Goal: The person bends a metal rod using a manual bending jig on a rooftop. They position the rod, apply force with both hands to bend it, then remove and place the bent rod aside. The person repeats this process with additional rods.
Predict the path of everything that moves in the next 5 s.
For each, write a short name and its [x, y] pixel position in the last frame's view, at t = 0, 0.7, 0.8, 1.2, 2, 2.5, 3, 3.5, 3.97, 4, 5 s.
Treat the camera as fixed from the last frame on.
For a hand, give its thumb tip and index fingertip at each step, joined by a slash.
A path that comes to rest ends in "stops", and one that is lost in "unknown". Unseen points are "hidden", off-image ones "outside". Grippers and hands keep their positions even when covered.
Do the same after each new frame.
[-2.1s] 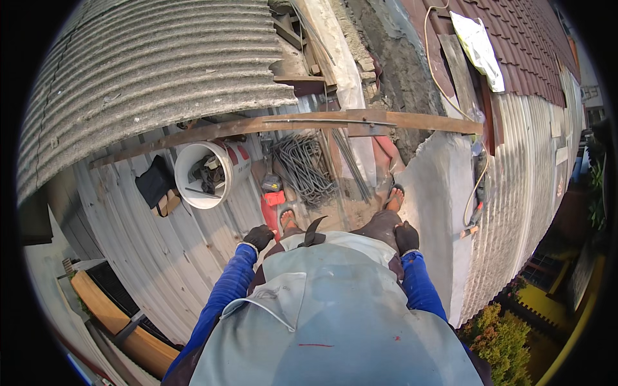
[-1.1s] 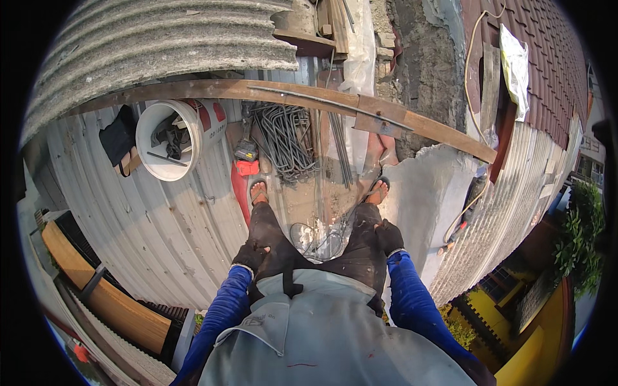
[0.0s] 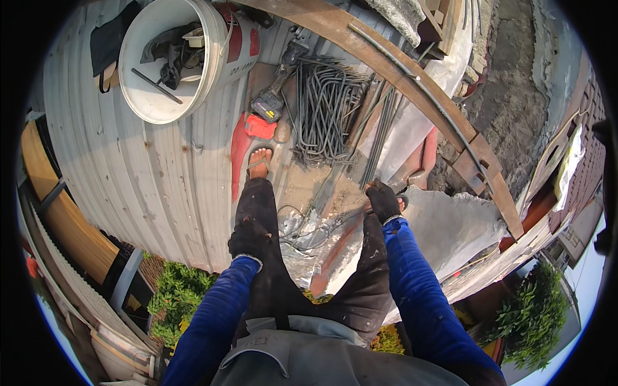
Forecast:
U-shaped bent metal rod: hidden hidden hidden hidden [349, 172] [395, 137] [419, 70] [406, 86] [426, 114] stops
left hand: [268, 237]/[244, 220] [267, 232]/[247, 218] [265, 233]/[247, 217] [261, 233]/[245, 218] [256, 228]/[244, 213] [283, 131]/[279, 123] [331, 106]/[315, 94] [349, 104]/[342, 98] [345, 101]/[339, 97] [344, 100]/[339, 98] [338, 98]/[332, 94]
right hand: [366, 188]/[367, 185] [359, 175]/[362, 173] [351, 166]/[354, 165] [331, 115]/[336, 118] [363, 149]/[364, 141] [433, 216]/[435, 207] [468, 136]/[466, 126] [450, 126]/[449, 119] [502, 181]/[497, 179] [498, 186]/[494, 185] [462, 182]/[458, 181]

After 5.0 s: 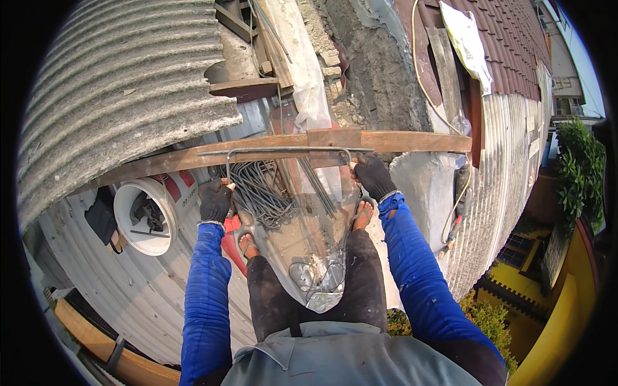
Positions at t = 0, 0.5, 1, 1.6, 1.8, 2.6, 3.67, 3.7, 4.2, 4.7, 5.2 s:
U-shaped bent metal rod: [287, 149] [286, 148] [289, 147] [286, 148] [286, 149] [287, 148] [285, 148] [285, 149] [286, 149] [271, 169] [274, 236]
left hand: [232, 185]/[230, 185] [231, 186]/[229, 186] [233, 180]/[232, 176] [231, 181]/[231, 177] [230, 182]/[231, 177] [232, 181]/[231, 176] [229, 182]/[229, 176] [229, 181]/[229, 176] [229, 182]/[229, 176] [212, 202]/[210, 194] [234, 244]/[227, 236]
right hand: [351, 164]/[353, 164] [350, 165]/[351, 166] [375, 157]/[373, 158] [371, 156]/[371, 153] [370, 156]/[370, 156] [365, 157]/[366, 152] [366, 157]/[365, 152] [366, 156]/[366, 153] [348, 160]/[349, 164] [346, 185]/[346, 186] [317, 263]/[323, 264]

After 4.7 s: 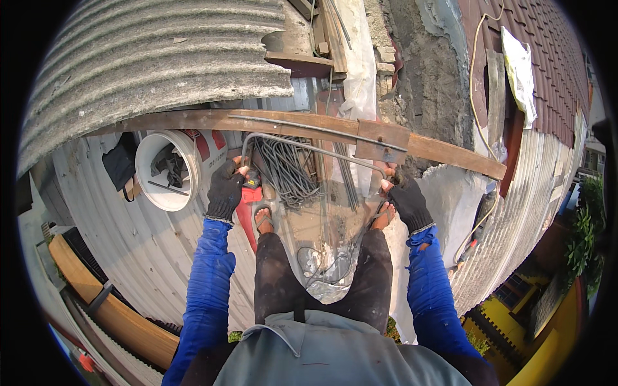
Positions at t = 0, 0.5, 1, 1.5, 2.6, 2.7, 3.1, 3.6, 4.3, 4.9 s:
U-shaped bent metal rod: [314, 149] [298, 216] [307, 194] [292, 168] hidden hidden hidden hidden hidden hidden
rusty pipe bending lever: [323, 172] [323, 172] [323, 172] [323, 172] [340, 182] [342, 188] [369, 229] [409, 224] [445, 143] [442, 139]
left hand: [245, 169]/[244, 160] [255, 215]/[249, 206] [277, 275]/[261, 263] [274, 272]/[257, 264] [276, 266]/[263, 257] [290, 242]/[283, 226] [333, 118]/[328, 105] [330, 123]/[324, 114] [329, 124]/[325, 113] [326, 137]/[333, 127]
right hand: [385, 182]/[383, 183] [334, 252]/[340, 255] [311, 208]/[313, 215] [299, 187]/[303, 186] [336, 187]/[339, 191] [346, 203]/[347, 211] [376, 239]/[369, 248] [416, 246]/[424, 241] [471, 138]/[471, 128] [467, 135]/[469, 124]

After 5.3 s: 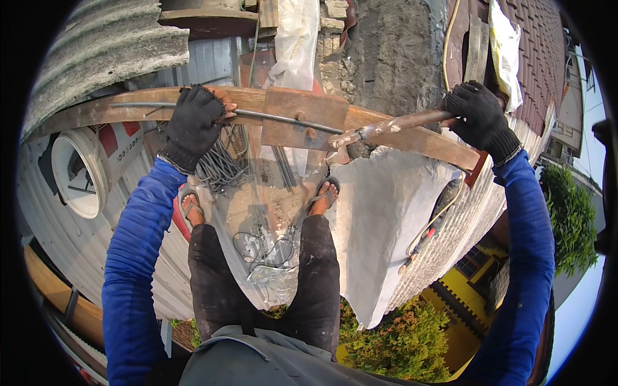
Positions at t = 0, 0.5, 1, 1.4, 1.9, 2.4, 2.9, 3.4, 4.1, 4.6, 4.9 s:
rusty pipe bending lever: [406, 122] [398, 112] [387, 96] [385, 89] [383, 88] [383, 89] [383, 94] [380, 98] stops
left hand: [228, 116]/[232, 103] [227, 115]/[229, 102] [228, 116]/[232, 102] [228, 116]/[232, 103] [227, 116]/[232, 102] [228, 113]/[235, 104] [235, 117]/[230, 105] [230, 119]/[240, 77] [229, 121]/[235, 84] stops
right hand: [442, 127]/[451, 108] [436, 109]/[440, 94] [422, 77]/[419, 65] [414, 69]/[406, 55] [413, 53]/[409, 45] [411, 52]/[407, 47] [413, 60]/[410, 53] [415, 66]/[412, 61] [418, 71]/[414, 65] [419, 75]/[415, 68] [419, 76]/[414, 67]

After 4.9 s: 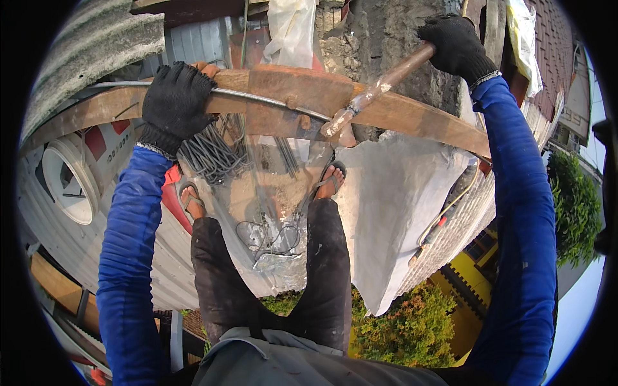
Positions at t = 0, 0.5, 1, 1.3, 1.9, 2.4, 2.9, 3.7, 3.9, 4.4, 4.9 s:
rusty pipe bending lever: [388, 80] [388, 83] [392, 88] [391, 95] [390, 93] [385, 95] [382, 101] [382, 112] [385, 115] [387, 105] [390, 107]
left hand: [208, 109]/[214, 66] [207, 106]/[213, 67] [208, 104]/[214, 63] [208, 104]/[214, 62] [199, 102]/[209, 61] [194, 102]/[206, 59] [191, 102]/[201, 59] [195, 102]/[206, 56] [195, 100]/[207, 54] [204, 99]/[207, 60] [214, 105]/[214, 70]
right hand: [434, 51]/[428, 41] [438, 53]/[434, 42] [441, 66]/[436, 53] [440, 73]/[434, 60] [435, 89]/[437, 52] [429, 93]/[440, 59] [424, 102]/[440, 71] [420, 123]/[443, 101] [420, 124]/[444, 105] [421, 112]/[440, 92] [424, 113]/[446, 99]

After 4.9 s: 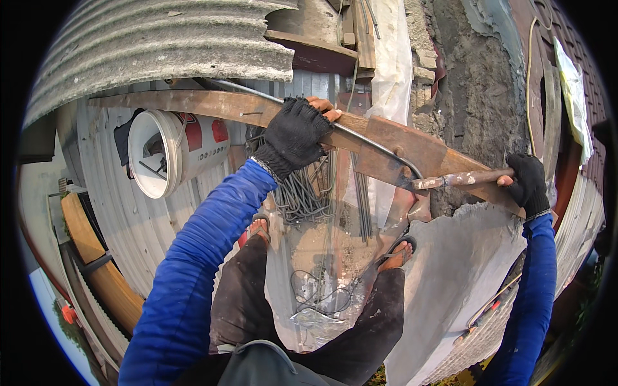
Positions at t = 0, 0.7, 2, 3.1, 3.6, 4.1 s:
long steel rod: [323, 120] [324, 127] [329, 123] [331, 120] [336, 119] [338, 119]
left hand: [326, 143]/[337, 111] [327, 144]/[326, 121] [318, 123]/[333, 103] stops
right hand: [496, 182]/[515, 172] [498, 175]/[513, 157] [496, 178]/[511, 160] [492, 183]/[510, 170] [493, 186]/[511, 172] [493, 194]/[511, 183]

